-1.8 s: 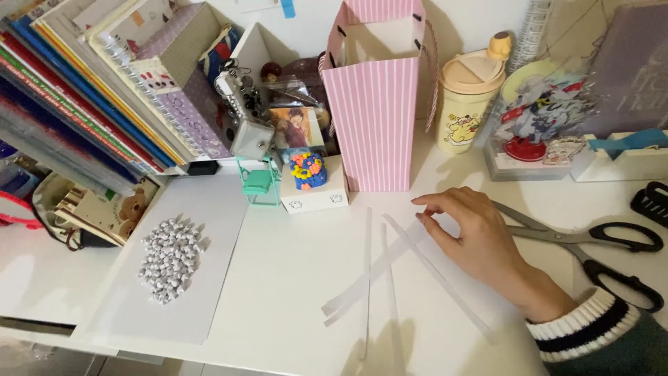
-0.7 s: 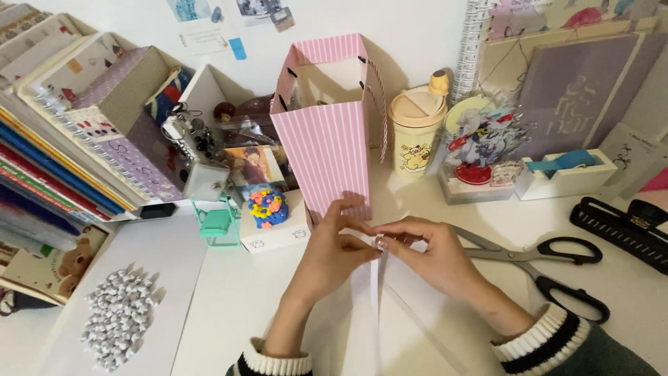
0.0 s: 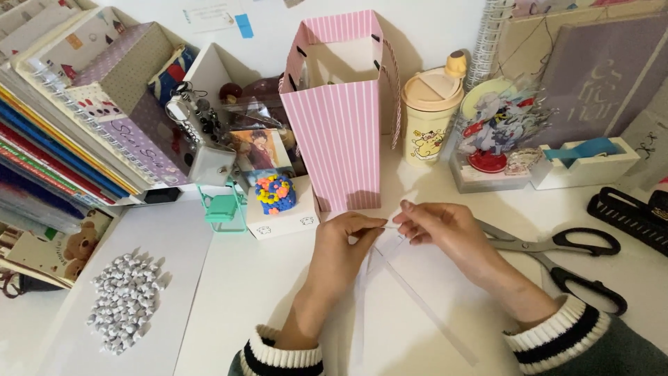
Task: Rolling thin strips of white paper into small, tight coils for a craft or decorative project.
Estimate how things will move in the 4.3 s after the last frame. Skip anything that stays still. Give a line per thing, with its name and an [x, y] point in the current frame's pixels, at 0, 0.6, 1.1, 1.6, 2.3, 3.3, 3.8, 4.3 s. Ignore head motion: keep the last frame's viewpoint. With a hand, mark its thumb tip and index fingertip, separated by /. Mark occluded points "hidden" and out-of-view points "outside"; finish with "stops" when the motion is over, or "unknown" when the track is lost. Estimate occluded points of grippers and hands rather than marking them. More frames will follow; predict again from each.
white paper strip: [362, 277] [368, 273] [374, 270] [391, 274] [397, 274] [428, 259] [454, 244] [458, 240]
left hand: [381, 230]/[389, 221] [383, 227]/[387, 215] [396, 228]/[393, 217] [399, 230]/[394, 219] [398, 231]/[393, 224] [390, 216]/[389, 219] [394, 218]/[392, 216] [400, 224]/[394, 213]
right hand: [404, 205]/[395, 220] [396, 228]/[393, 224] [399, 222]/[395, 218] [400, 227]/[392, 220] [401, 230]/[395, 225] [403, 219]/[402, 219] stops

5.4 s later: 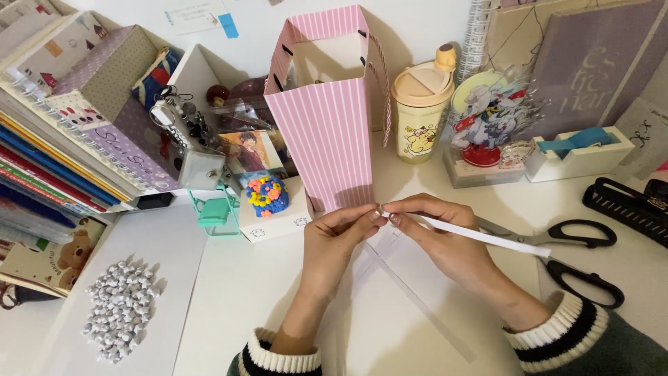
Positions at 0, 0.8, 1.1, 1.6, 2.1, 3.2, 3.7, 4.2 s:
white paper strip: [461, 231] [456, 241] [452, 240] [457, 240] [451, 233] [444, 224] [442, 219] [436, 213]
right hand: [394, 218]/[386, 206] [392, 224]/[389, 198] [396, 223]/[390, 197] [399, 221]/[392, 191] [395, 218]/[388, 189] [397, 213]/[393, 185] [396, 214]/[394, 185] [396, 221]/[401, 184]

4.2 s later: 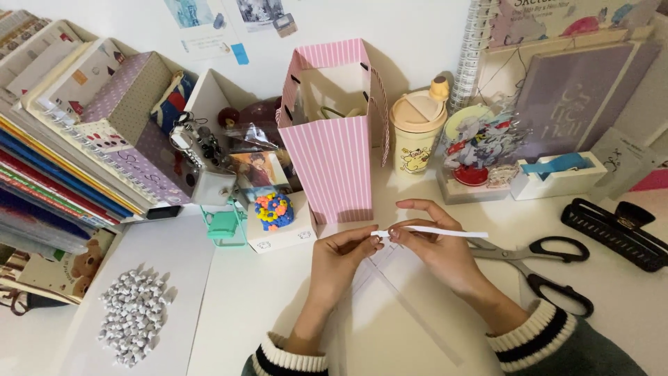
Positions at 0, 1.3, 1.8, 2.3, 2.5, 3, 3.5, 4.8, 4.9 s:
white paper strip: [428, 230] [418, 244] [416, 247] [417, 248] [414, 248] [415, 246] [408, 249] [402, 247] [402, 246]
right hand: [392, 236]/[397, 202] [389, 242]/[383, 214] [385, 250]/[387, 215] [386, 246]/[386, 211] [386, 247]/[386, 212] [388, 248]/[392, 212] [383, 251]/[388, 214] stops

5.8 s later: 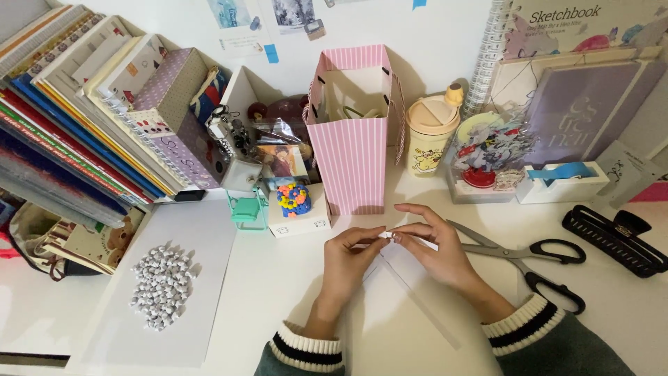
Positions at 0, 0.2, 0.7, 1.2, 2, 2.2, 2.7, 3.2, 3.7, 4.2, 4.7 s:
right hand: [397, 238]/[397, 205] [398, 237]/[400, 204] [398, 238]/[401, 207] [397, 236]/[401, 206] [397, 241]/[398, 210] [398, 242]/[398, 212] [394, 248]/[400, 212] [399, 234]/[403, 215] [401, 242]/[411, 219] [396, 240]/[402, 215] [398, 234]/[401, 209]

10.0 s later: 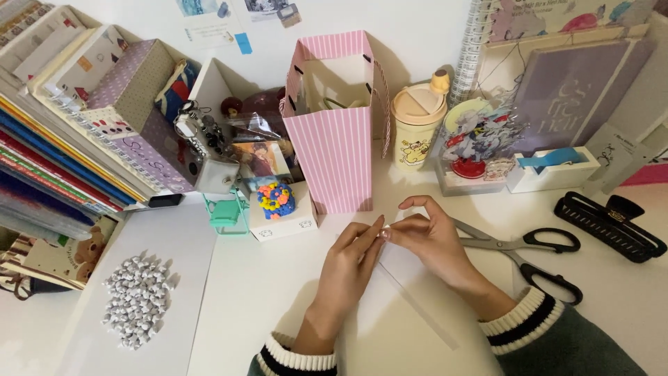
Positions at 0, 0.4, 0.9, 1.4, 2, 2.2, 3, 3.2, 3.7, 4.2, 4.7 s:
right hand: [386, 235]/[399, 212] [389, 227]/[397, 205] [385, 231]/[402, 203] [389, 224]/[396, 203] [388, 232]/[384, 220] stops

